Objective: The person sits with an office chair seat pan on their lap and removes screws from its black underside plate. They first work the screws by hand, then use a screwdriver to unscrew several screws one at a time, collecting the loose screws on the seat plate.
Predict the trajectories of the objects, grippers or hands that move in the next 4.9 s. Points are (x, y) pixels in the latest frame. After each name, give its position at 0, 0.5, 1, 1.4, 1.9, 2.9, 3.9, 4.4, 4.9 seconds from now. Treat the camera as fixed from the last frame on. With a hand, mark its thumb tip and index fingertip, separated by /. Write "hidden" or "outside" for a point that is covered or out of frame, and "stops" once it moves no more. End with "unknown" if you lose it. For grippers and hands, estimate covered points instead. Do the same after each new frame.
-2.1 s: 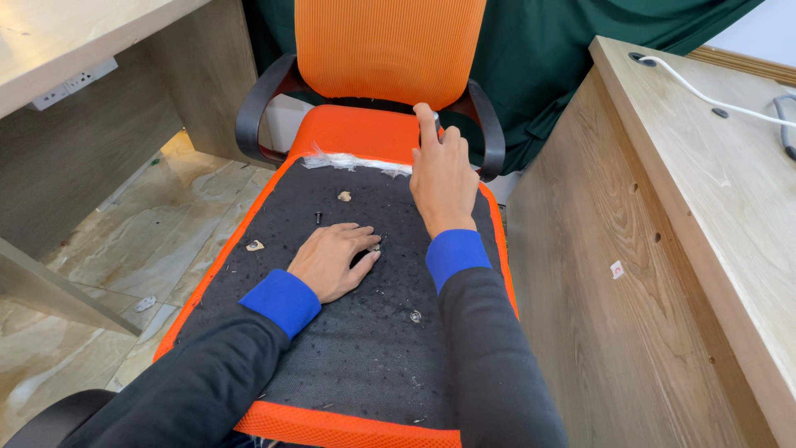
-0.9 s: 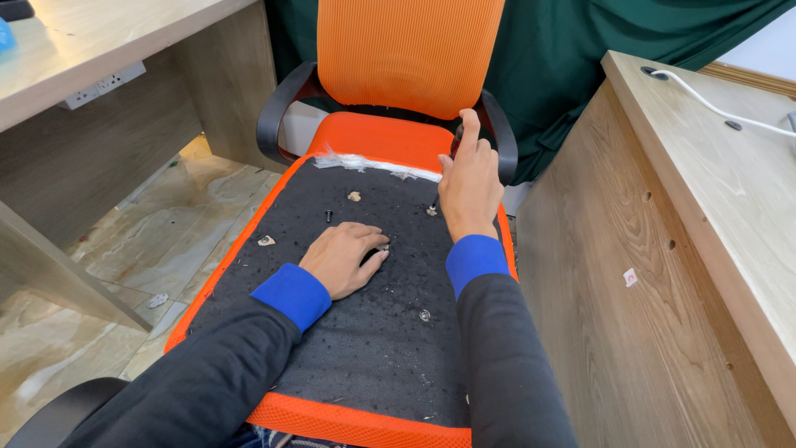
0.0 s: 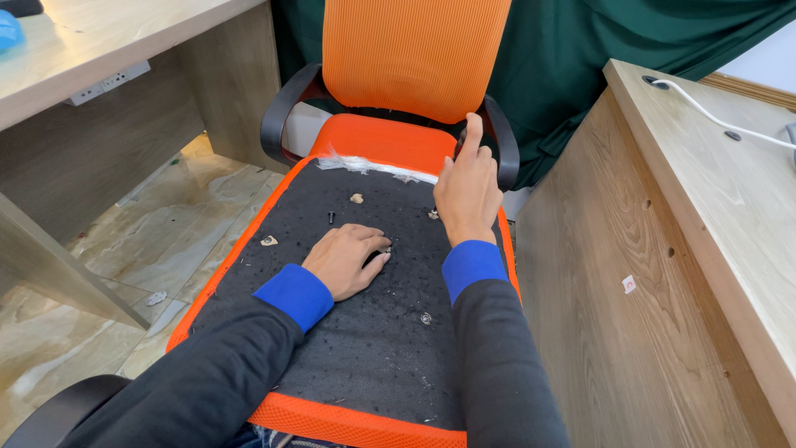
red and black screwdriver: (460, 144) (456, 143) (458, 149) (454, 148) (449, 144) (447, 149) (469, 152) (443, 147) (483, 142)
left hand: (384, 259)/(386, 244) (384, 258)/(384, 244) (384, 258)/(386, 243) (384, 258)/(386, 243) (384, 257)/(385, 243) (383, 255)/(384, 245) (363, 237)/(367, 223) (369, 235)/(361, 221) (366, 230)/(354, 224)
right hand: (448, 164)/(473, 117) (446, 165)/(466, 114) (448, 166)/(470, 119) (445, 167)/(464, 119) (439, 164)/(457, 117) (440, 166)/(453, 124) (459, 163)/(485, 108) (433, 156)/(456, 115) (468, 139)/(501, 113)

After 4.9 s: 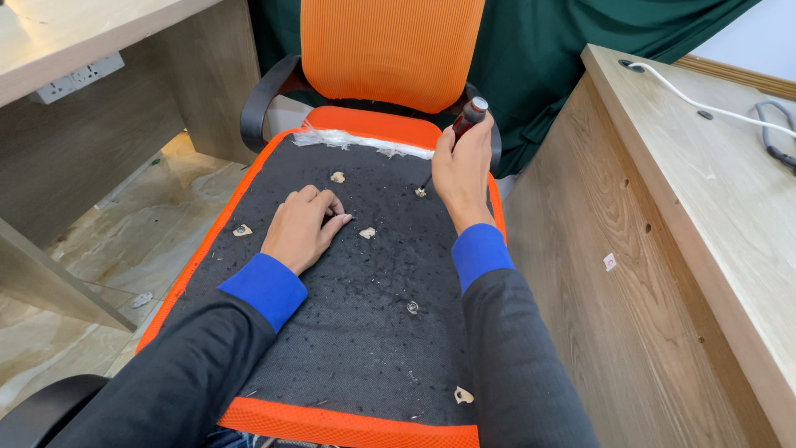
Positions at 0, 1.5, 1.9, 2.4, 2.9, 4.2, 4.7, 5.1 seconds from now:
red and black screwdriver: (463, 127) (442, 130) (449, 128) (422, 115) (423, 105) (420, 98) (427, 89) (442, 93)
black screw: (420, 190) (413, 195) (412, 195) hidden hidden (417, 180) (427, 182) (436, 183)
left hand: (348, 219)/(336, 214) (346, 231)/(344, 220) (345, 231)/(345, 221) (345, 228)/(346, 217) (346, 225)/(345, 214) (342, 218)/(342, 210) (355, 221)/(355, 213) (360, 224)/(360, 215)
right hand: (448, 124)/(479, 97) (430, 139)/(454, 95) (438, 138)/(465, 88) (416, 140)/(429, 85) (415, 120)/(433, 69) (414, 117)/(428, 59) (422, 110)/(432, 51) (435, 115)/(447, 53)

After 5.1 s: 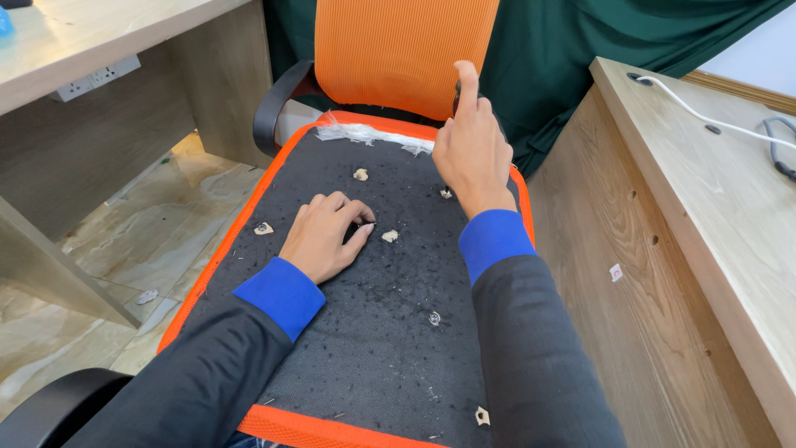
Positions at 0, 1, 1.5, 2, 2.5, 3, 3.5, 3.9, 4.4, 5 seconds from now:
red and black screwdriver: (455, 102) (453, 115) (455, 98) (444, 98) (478, 91) (452, 95) (452, 100) (452, 105) (467, 116) (452, 103)
black screw: (446, 192) (434, 187) stops
right hand: (448, 123)/(461, 62) (440, 125)/(466, 69) (443, 119)/(467, 57) (435, 124)/(454, 62) (447, 118)/(476, 54) (441, 124)/(463, 62) (440, 122)/(464, 66) (439, 124)/(466, 67) (456, 129)/(486, 72) (439, 124)/(464, 66)

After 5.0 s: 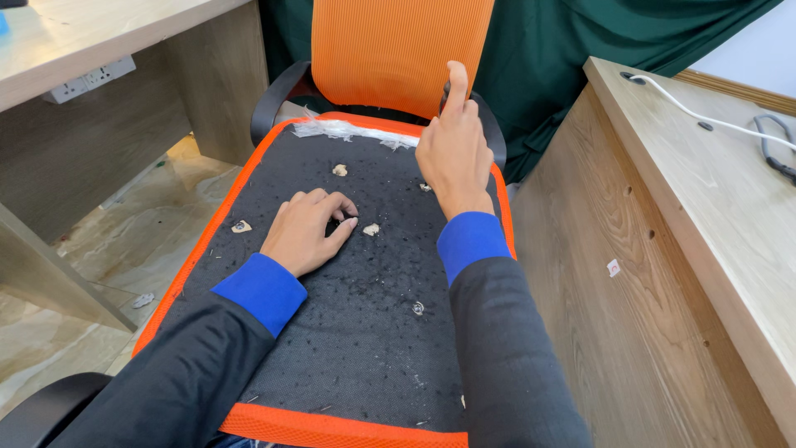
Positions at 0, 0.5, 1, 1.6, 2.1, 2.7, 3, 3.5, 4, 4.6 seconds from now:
red and black screwdriver: (445, 100) (437, 105) (450, 105) (444, 109) (460, 88) (437, 101) (450, 113) (439, 101) (445, 109) (437, 102)
left hand: (352, 225)/(350, 217) (352, 223)/(350, 214) (351, 224)/(349, 216) (358, 227)/(351, 208) (386, 264)/(394, 235) (394, 279)/(399, 241) stops

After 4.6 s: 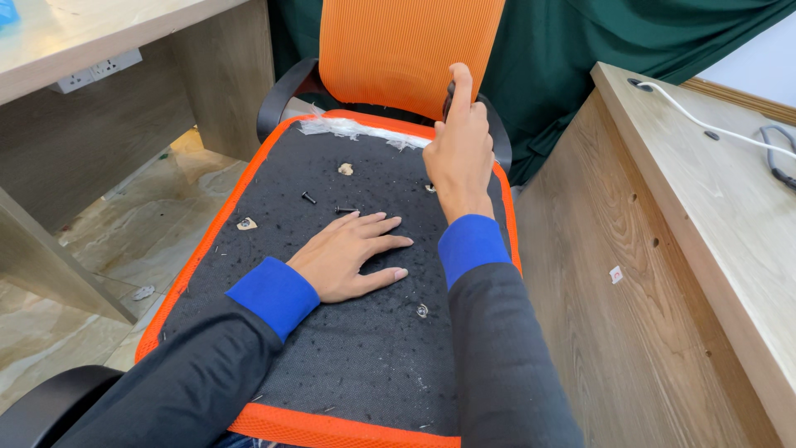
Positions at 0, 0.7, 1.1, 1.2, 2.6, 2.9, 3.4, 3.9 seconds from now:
red and black screwdriver: (448, 105) (469, 122) (473, 125) (479, 127) (456, 120) (453, 113) (461, 118) (454, 114)
right hand: (439, 129)/(458, 72) (457, 127)/(478, 74) (463, 127)/(483, 81) (465, 129)/(491, 85) (446, 135)/(465, 81) (443, 125)/(460, 72) (449, 127)/(476, 82) (444, 127)/(466, 72)

